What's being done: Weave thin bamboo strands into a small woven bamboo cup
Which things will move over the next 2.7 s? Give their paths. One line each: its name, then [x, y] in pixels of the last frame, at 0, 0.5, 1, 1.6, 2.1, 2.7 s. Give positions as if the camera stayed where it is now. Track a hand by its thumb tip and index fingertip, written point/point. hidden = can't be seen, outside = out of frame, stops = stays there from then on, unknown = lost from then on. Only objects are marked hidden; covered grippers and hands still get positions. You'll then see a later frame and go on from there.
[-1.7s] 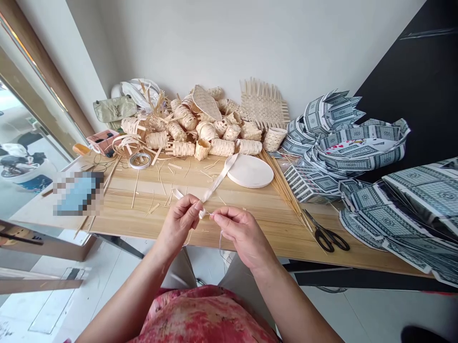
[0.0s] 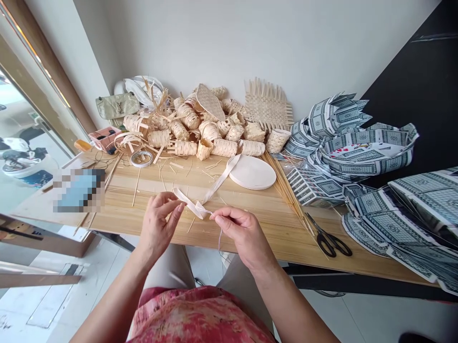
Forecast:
left hand: [180, 203]/[186, 208] [195, 219]/[195, 204] [213, 211]/[211, 219] [208, 208]/[204, 221] [205, 201]/[198, 214] [190, 204]/[187, 218]

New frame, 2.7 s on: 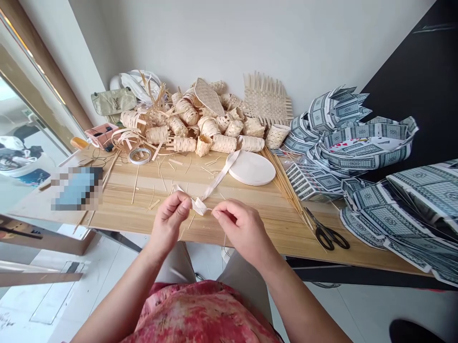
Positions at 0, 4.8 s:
thin pale bamboo strand: [208, 211] [276, 216]
left hand: [190, 201]/[187, 214] [239, 262]/[209, 269]
right hand: [215, 211]/[215, 221] [308, 199]/[308, 203]

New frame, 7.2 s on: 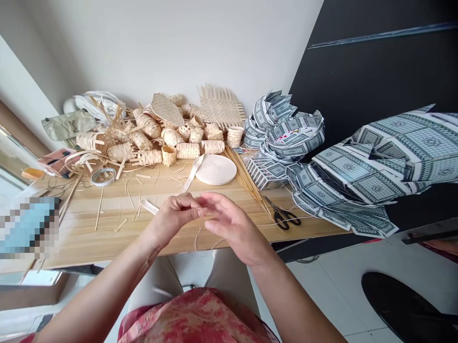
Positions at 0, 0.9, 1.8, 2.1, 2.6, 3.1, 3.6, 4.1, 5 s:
thin pale bamboo strand: [198, 232] [214, 219] [205, 219] [200, 224] [189, 226] [198, 228] [194, 226] stops
right hand: [207, 220]/[203, 198] [230, 210]/[237, 221] [207, 207]/[214, 216] [202, 211]/[209, 220] [191, 227]/[190, 240] [198, 221]/[207, 235] [197, 222]/[205, 234] [195, 220]/[204, 231] [197, 225]/[203, 234]

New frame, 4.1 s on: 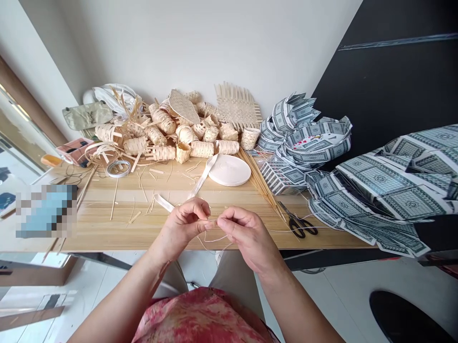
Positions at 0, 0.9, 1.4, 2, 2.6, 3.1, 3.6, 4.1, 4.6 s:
thin pale bamboo strand: [215, 225] [213, 225] [219, 215] [219, 219] [216, 220] [210, 224] [219, 227] [217, 226] [214, 224]
left hand: [217, 224]/[204, 226] [202, 218]/[212, 219] [202, 209]/[207, 213] [209, 212]/[215, 216] [211, 212]/[210, 224] [210, 210]/[201, 218] [213, 222]/[222, 223] [213, 217]/[211, 227] [217, 223]/[204, 227]
right hand: [217, 218]/[225, 230] [218, 224]/[223, 234] [229, 216]/[235, 226] [222, 215]/[224, 224] [222, 215]/[223, 224] [214, 220]/[218, 232] [224, 217]/[224, 229] stops

